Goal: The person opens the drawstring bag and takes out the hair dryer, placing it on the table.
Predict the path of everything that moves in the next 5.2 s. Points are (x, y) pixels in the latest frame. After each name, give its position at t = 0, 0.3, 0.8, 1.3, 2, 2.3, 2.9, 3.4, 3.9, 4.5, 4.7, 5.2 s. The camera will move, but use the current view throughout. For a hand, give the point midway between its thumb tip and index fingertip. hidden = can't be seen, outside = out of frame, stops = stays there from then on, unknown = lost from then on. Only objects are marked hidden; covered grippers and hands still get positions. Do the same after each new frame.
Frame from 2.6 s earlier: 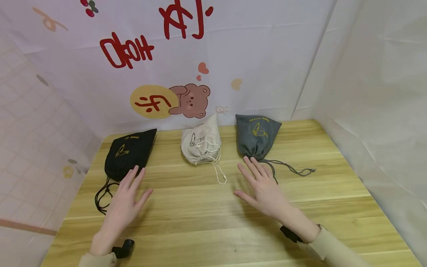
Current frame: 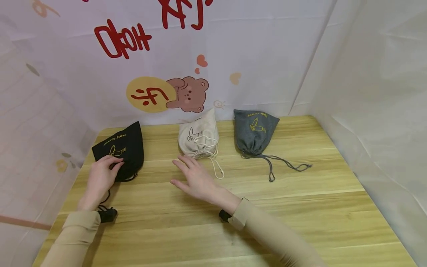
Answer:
black drawstring bag: (123, 151) (123, 153) (129, 155) (131, 155) (135, 156) (137, 158) (152, 160) (159, 164) (168, 169) (178, 175) (179, 177) (183, 180)
left hand: (122, 162) (125, 162) (135, 163) (142, 168) (145, 166) (150, 168) (165, 172) (173, 176) (183, 179) (197, 189) (200, 194) (207, 200)
right hand: (171, 171) (171, 172) (172, 172) (173, 173) (175, 175) (171, 174) (178, 171) (185, 175) (197, 179) (205, 186) (206, 184) (210, 188)

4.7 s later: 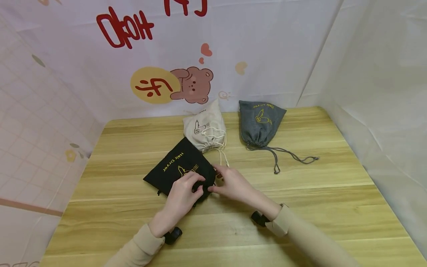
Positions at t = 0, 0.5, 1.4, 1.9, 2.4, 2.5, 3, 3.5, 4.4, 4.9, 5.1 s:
left hand: (203, 186) (211, 192) (201, 188) (196, 183) (195, 183) (196, 182) (196, 176) (194, 178) (190, 179) (188, 181) (185, 180)
right hand: (209, 177) (214, 180) (207, 187) (206, 183) (206, 188) stops

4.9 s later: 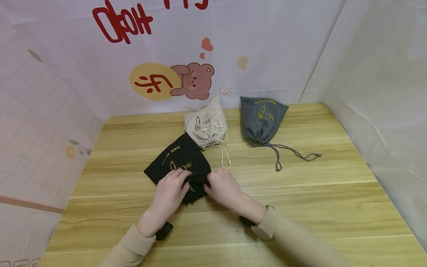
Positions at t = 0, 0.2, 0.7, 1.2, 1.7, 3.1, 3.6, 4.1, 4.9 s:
left hand: (189, 179) (186, 179) (179, 176) (180, 174) (185, 174) (176, 171) (187, 180) (178, 179) (166, 165)
right hand: (208, 188) (209, 188) (208, 190) (209, 191) (206, 189) (214, 188) (212, 182) (218, 182) (203, 183)

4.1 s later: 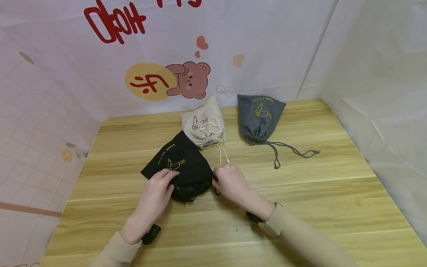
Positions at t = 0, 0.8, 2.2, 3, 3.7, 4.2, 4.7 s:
black drawstring bag: (177, 164) (171, 160) (168, 153) stops
left hand: (175, 180) (163, 166) (171, 163) (163, 167) (164, 169) (158, 168) (157, 167)
right hand: (216, 181) (201, 183) (196, 172) (205, 171) (205, 173) (201, 172) (195, 177)

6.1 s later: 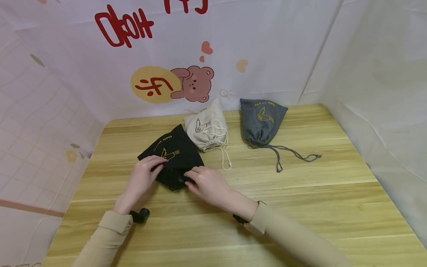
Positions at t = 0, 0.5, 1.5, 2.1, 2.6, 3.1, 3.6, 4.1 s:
dark folding hair dryer: (180, 178) (182, 170) (181, 164) hidden hidden (185, 158) (186, 164) (187, 164)
right hand: (185, 180) (186, 168) (183, 167) (184, 165) (184, 163) (187, 160) (190, 166) (190, 164)

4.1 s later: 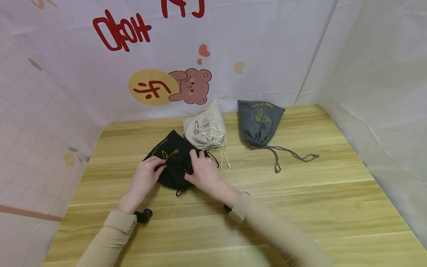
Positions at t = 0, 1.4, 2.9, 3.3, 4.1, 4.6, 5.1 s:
left hand: (165, 165) (159, 164) (159, 165) (156, 161) (163, 163) (158, 162) (153, 161)
right hand: (189, 166) (192, 162) (197, 165) (197, 169) (193, 173) (197, 175) (200, 175)

